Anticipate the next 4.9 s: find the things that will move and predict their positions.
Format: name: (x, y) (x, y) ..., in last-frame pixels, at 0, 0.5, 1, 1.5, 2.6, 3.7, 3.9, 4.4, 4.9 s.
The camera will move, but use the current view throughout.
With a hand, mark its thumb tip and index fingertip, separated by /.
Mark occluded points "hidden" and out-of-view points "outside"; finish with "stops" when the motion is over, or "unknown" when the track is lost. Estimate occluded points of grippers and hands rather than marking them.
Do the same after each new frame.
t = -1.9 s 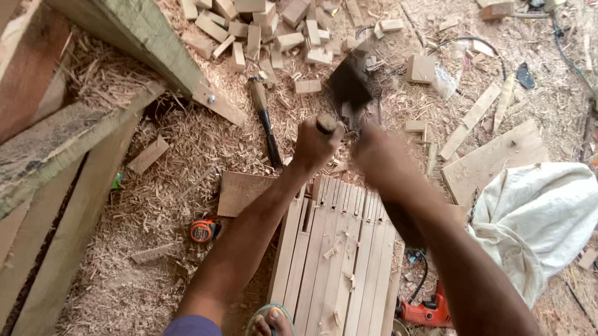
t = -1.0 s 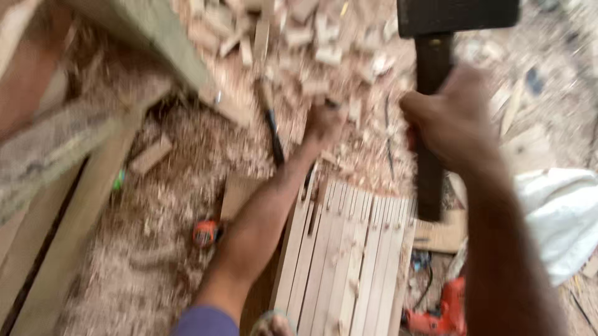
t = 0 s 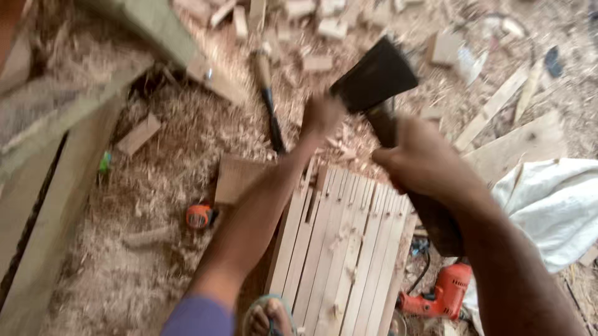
hatchet with dark head and wooden handle: (392, 138) (374, 143) (357, 273) (358, 262) (477, 137) (374, 109) (406, 115) (397, 118) (380, 206)
narrow chisel with worn wooden butt and black band: (319, 126) (324, 126) (312, 139) (291, 149) (325, 121) (327, 121) (323, 118) (317, 121) (320, 122)
left hand: (347, 96)/(341, 112) (340, 104)/(341, 112) (340, 109)/(339, 126) (316, 123)/(307, 148) (348, 104)/(346, 111) (352, 93)/(355, 96) (349, 81)/(343, 96) (341, 89)/(336, 99) (338, 98)/(339, 101)
right hand: (380, 160)/(389, 154) (365, 163)/(371, 152) (344, 281)/(349, 285) (345, 269)/(351, 272) (415, 145)/(428, 133) (361, 124)/(366, 122) (387, 142)/(393, 132) (383, 146)/(392, 138) (367, 216)/(370, 225)

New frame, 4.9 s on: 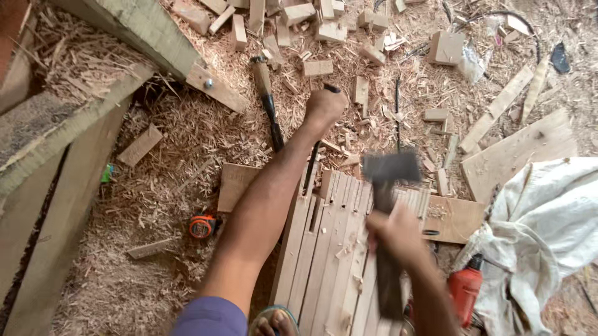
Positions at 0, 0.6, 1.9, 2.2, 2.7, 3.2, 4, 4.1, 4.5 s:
hatchet with dark head and wooden handle: (384, 213) (361, 272) (439, 223) (345, 207) (348, 255) (347, 250) (354, 267) (357, 268) (388, 264)
narrow chisel with worn wooden butt and black band: (320, 129) (299, 124) (311, 174) (312, 168) (313, 159) (320, 204) (308, 151) (307, 150) (319, 170)
left hand: (338, 104)/(339, 108) (329, 90)/(320, 118) (332, 162)/(326, 175) (339, 158)/(330, 165) (335, 153)/(329, 164) (350, 175)/(341, 186) (337, 136)/(327, 151) (332, 133)/(322, 149) (342, 158)/(333, 170)
right hand: (371, 224)/(374, 233) (348, 281)/(353, 286) (406, 245)/(414, 213) (338, 214)/(348, 202) (324, 242)/(331, 252) (328, 244)/(333, 250) (338, 275)/(344, 278) (341, 276)/(347, 276) (366, 267)/(372, 266)

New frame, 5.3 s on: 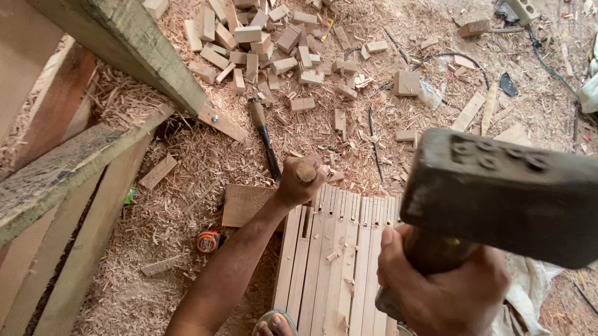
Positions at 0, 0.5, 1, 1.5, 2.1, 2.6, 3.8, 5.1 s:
hatchet with dark head and wooden handle: (437, 252) (355, 231) (357, 204) (362, 159) (363, 163) (359, 163) (376, 105) (347, 275)
narrow chisel with worn wooden butt and black band: (305, 179) (303, 195) (305, 149) (307, 159) (306, 152) (307, 161) (308, 154) (298, 146)
left hand: (323, 169)/(321, 177) (325, 192)/(321, 194) (334, 135)/(332, 145) (326, 134)/(323, 148) (325, 113)/(325, 117) (335, 122)/(333, 131) (322, 123)/(323, 126) (319, 130)/(319, 138)
right hand: (392, 237)/(406, 234) (342, 237)/(352, 218) (345, 219)/(354, 197) (348, 173)/(358, 161) (349, 182)/(360, 170) (349, 182)/(363, 179) (358, 124)/(368, 122) (334, 282)/(338, 282)

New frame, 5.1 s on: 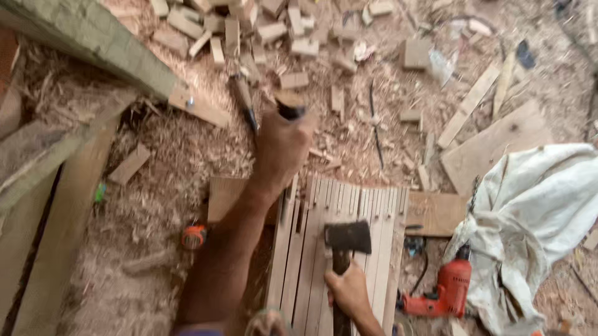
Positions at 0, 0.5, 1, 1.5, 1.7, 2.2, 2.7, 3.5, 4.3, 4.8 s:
hatchet with dark head and wooden handle: (342, 267) (340, 260) (340, 259) (319, 281) (314, 309) (318, 276) (317, 307) (367, 266) (397, 240) (341, 174)
narrow chisel with worn wooden butt and black band: (288, 135) (277, 216) (286, 232) (289, 225) (289, 220) (290, 227) (291, 222) (281, 115) (301, 154) (298, 160)
left hand: (313, 116)/(313, 126) (305, 205)/(295, 197) (305, 267)/(300, 242) (306, 248)/(302, 232) (305, 237)/(303, 231) (306, 241)/(303, 238) (307, 230)/(300, 226) (306, 92)/(298, 95) (325, 141)/(321, 151) (323, 137)/(326, 135)
right hand: (328, 274)/(333, 274) (328, 265)/(332, 270) (328, 267)/(332, 258) (319, 276)/(323, 271) (311, 300)/(311, 296) (321, 276)/(324, 270) (312, 295)/(313, 290) (352, 268)/(356, 270) (372, 236)/(381, 240) (335, 189)/(340, 159)

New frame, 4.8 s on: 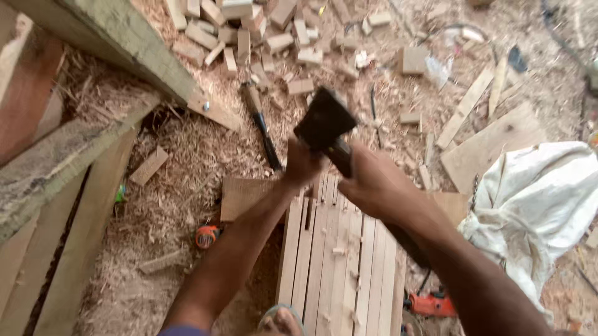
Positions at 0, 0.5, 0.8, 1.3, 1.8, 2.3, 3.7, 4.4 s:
hatchet with dark head and wooden handle: (348, 168) (356, 125) (391, 50) (384, 47) (365, 57) (370, 246) (359, 261) (360, 262)
narrow chisel with worn wooden butt and black band: (306, 159) (313, 136) (306, 124) (306, 128) (305, 132) (303, 136) (238, 226) (214, 227)
left hand: (329, 136)/(332, 136) (331, 107)/(331, 117) (323, 99)/(321, 111) (322, 107)/(324, 114) (322, 109)/(322, 114) (314, 113)/(316, 115) (242, 187)/(230, 186) (279, 121)/(279, 130)
right hand: (343, 182)/(346, 155) (354, 150)/(356, 140) (357, 63)/(368, 50) (355, 43)/(365, 42) (342, 64)/(345, 60) (351, 243)/(360, 246) (345, 264)/(348, 272) (346, 265)/(350, 268)

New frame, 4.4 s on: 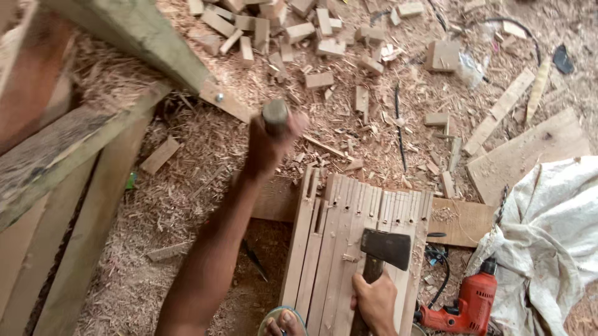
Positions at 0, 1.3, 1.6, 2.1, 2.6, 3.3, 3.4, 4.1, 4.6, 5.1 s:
hatchet with dark head and wooden handle: (373, 273) (400, 195) (392, 192) (390, 214) (418, 224) (363, 199) (376, 207) (410, 232) (364, 200) (384, 244)
wide chisel with metal-capped wooden handle: (275, 131) (336, 167) (339, 166) (321, 134) (330, 168) (328, 185) (331, 185) (339, 160) (322, 173) (325, 131)
left hand: (296, 119)/(295, 128) (369, 168)/(362, 163) (369, 161)/(359, 164) (351, 115)/(349, 120) (361, 158)/(356, 156) (357, 172)/(359, 167) (362, 171)/(361, 165) (367, 147)/(360, 150) (362, 151)/(362, 136) (359, 122)/(353, 127)
right hand: (358, 275)/(362, 278) (364, 196)/(382, 180) (366, 201)/(386, 169) (372, 224)/(390, 201) (382, 227)/(397, 226) (354, 210)/(370, 190) (363, 221)/(381, 195) (381, 237)/(398, 216) (348, 207)/(366, 173) (363, 255)/(372, 253)

